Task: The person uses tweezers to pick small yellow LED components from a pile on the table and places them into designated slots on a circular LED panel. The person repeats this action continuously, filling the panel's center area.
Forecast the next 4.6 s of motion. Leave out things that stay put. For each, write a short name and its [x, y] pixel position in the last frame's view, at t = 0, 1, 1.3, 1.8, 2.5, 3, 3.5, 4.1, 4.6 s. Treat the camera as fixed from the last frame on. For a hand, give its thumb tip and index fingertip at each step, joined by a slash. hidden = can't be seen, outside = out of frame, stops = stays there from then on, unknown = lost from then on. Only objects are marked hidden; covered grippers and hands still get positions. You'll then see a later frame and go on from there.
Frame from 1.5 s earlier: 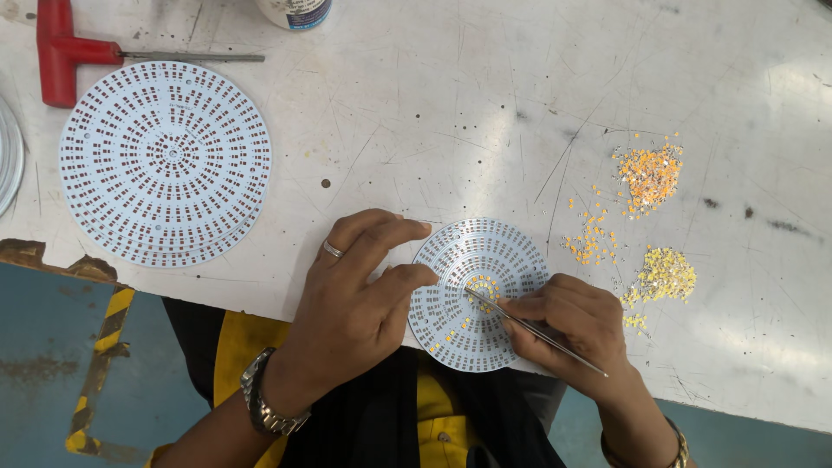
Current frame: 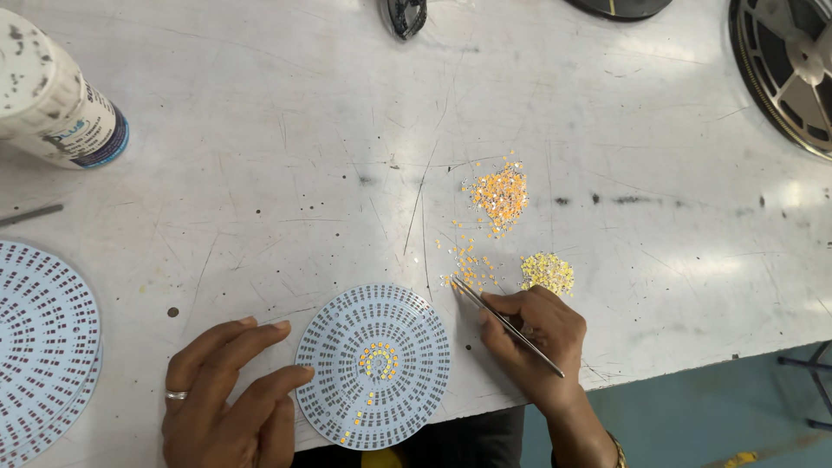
metal tweezers: [508, 328] [501, 322] [503, 322] [504, 321] [456, 336] [450, 339] [623, 266] [548, 320] [560, 348]
round LED panel with yellow chips: [373, 367] [373, 367] [373, 367] [373, 367] [373, 367] [373, 367] [373, 367] [385, 373] [409, 365]
left hand: [279, 391]/[301, 375] [278, 388]/[302, 373] [281, 390]/[304, 373] [284, 386]/[308, 367] [289, 370]/[300, 322] [291, 369]/[304, 341] [281, 373]/[291, 342] [267, 464]/[251, 374] [301, 446]/[283, 362]
right hand: [484, 313]/[493, 300] [474, 315]/[482, 296] [475, 314]/[483, 295] [479, 311]/[485, 295] [432, 354]/[416, 336] [425, 361]/[409, 340] [609, 283]/[594, 273] [569, 323]/[551, 334] [579, 341]/[571, 366]

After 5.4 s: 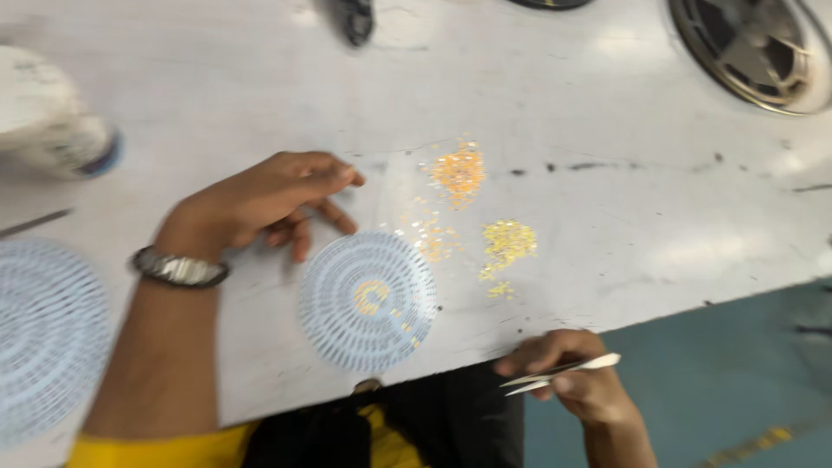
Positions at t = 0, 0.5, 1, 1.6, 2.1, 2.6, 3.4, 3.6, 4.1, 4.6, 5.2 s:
metal tweezers: [562, 374] [527, 373] [539, 348] [532, 334] [539, 338] [512, 337] [512, 332] [509, 332] [502, 360] [467, 372] [526, 343]
left hand: [347, 170]/[352, 186] [357, 163]/[355, 184] [367, 167]/[370, 183] [378, 173]/[372, 201] [381, 175]/[373, 202] [386, 176]/[376, 203] [388, 183]/[378, 204] [386, 184]/[378, 204] [380, 185]/[385, 201] [384, 183]/[383, 198] [390, 188]/[375, 201]
right hand: [552, 376]/[534, 367] [500, 363]/[506, 347] [511, 331]/[520, 326] [507, 319]/[517, 312] [510, 314]/[521, 312] [484, 325]/[497, 314] [484, 321]/[493, 306] [482, 319]/[492, 306] [468, 346]/[478, 335] [442, 356]/[449, 345] [498, 328]/[510, 317]

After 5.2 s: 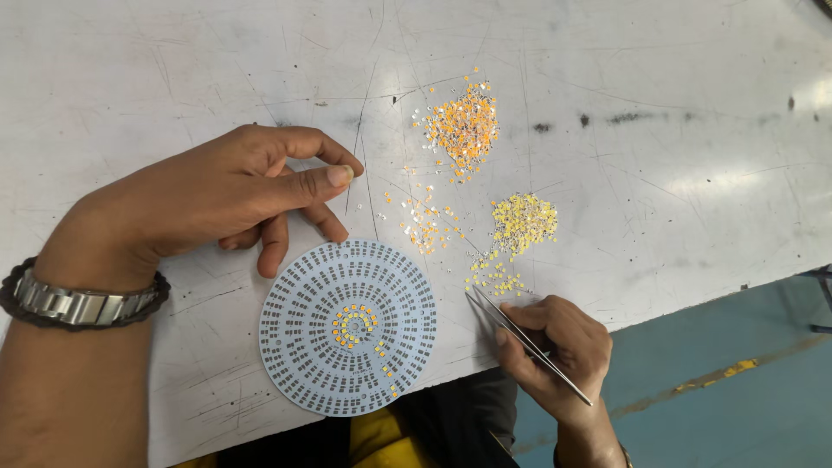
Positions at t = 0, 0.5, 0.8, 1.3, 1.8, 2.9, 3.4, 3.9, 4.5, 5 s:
metal tweezers: [532, 347] [526, 347] [467, 377] [541, 345] [526, 343] [467, 378] [526, 329] [529, 326] [431, 361] [428, 361]
left hand: [364, 169]/[350, 173] [353, 174]/[354, 174] [351, 170]/[365, 168] [353, 178]/[356, 175] [357, 174]/[353, 170] [377, 186]/[376, 177] [373, 191]/[373, 181] [378, 192]/[376, 182] [328, 213]/[334, 199] [307, 197]/[313, 195]
right hand: [499, 326]/[515, 314] [494, 327]/[509, 316] [433, 365]/[440, 348] [503, 316]/[510, 305] [493, 325]/[507, 311] [436, 367]/[439, 348] [502, 312]/[513, 300] [502, 308]/[512, 294] [408, 358]/[416, 345] [404, 357]/[413, 347]

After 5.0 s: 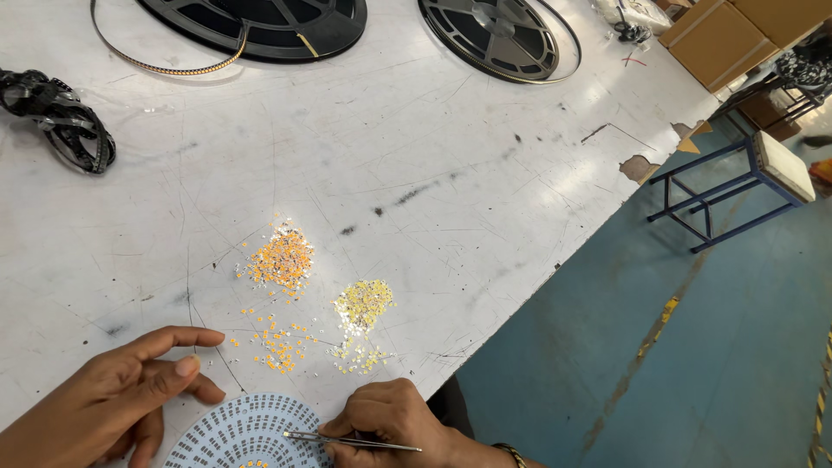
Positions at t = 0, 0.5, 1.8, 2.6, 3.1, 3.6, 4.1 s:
metal tweezers: [352, 442] [352, 442] [407, 416] [387, 449] [423, 377] stops
left hand: [193, 356]/[203, 352] [201, 353]/[203, 351] [241, 331]/[255, 324] [242, 336]/[255, 327] stops
right hand: [327, 451]/[336, 438] [329, 452]/[332, 438] [376, 428]/[377, 409] [356, 459]/[354, 440] [398, 376]/[398, 359] [391, 381]/[393, 359] [394, 381]/[393, 360]

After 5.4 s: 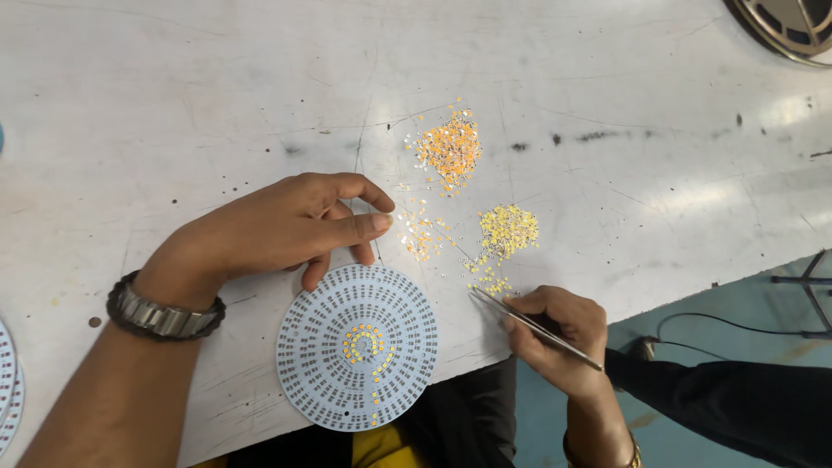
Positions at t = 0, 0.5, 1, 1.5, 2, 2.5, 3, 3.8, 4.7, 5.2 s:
metal tweezers: [537, 329] [530, 332] [532, 332] [477, 352] [549, 318] [532, 314] [537, 312] [479, 362] [539, 324] [534, 328]
left hand: [392, 225]/[388, 214] [389, 227]/[388, 214] [393, 222]/[389, 212] [396, 219]/[393, 213] [393, 224]/[390, 210] [404, 245]/[402, 224] [407, 244]/[403, 224] [420, 247]/[416, 232] [413, 256]/[411, 237] [414, 255]/[409, 235]
right hand: [507, 316]/[515, 304] [500, 324]/[509, 310] [497, 324]/[506, 314] [444, 361]/[442, 340] [509, 306]/[511, 294] [508, 305]/[513, 290] [514, 301]/[515, 288] [444, 373]/[446, 350] [507, 317]/[517, 304] [506, 323]/[515, 309]

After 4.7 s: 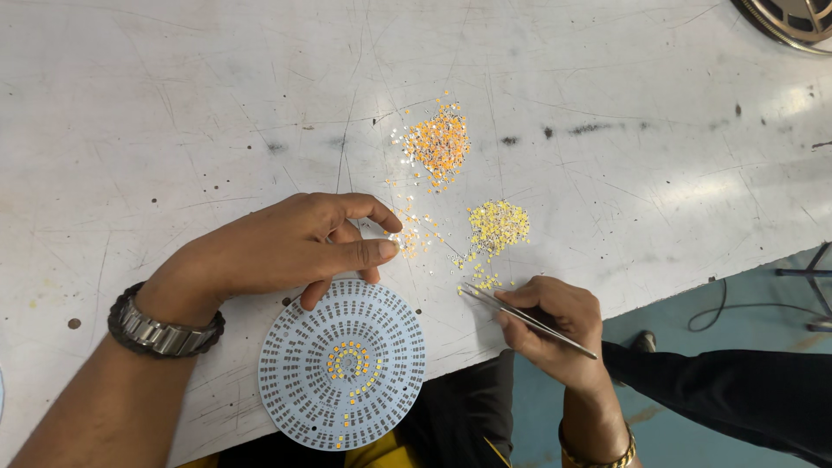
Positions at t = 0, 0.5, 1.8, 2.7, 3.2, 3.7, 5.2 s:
metal tweezers: [529, 321] [524, 325] [565, 325] [524, 341] [476, 368] [424, 344] [426, 347]
left hand: [395, 254]/[397, 234] [396, 253]/[395, 232] [405, 256]/[405, 238] [404, 259]/[405, 240] [419, 245]/[413, 233] [427, 236]/[419, 225] [430, 238]/[420, 226]
right hand: [497, 314]/[506, 301] [495, 321]/[504, 306] [518, 310]/[523, 300] [492, 332]/[503, 316] [441, 358]/[451, 342] [391, 347]/[392, 325] [395, 353]/[393, 333]

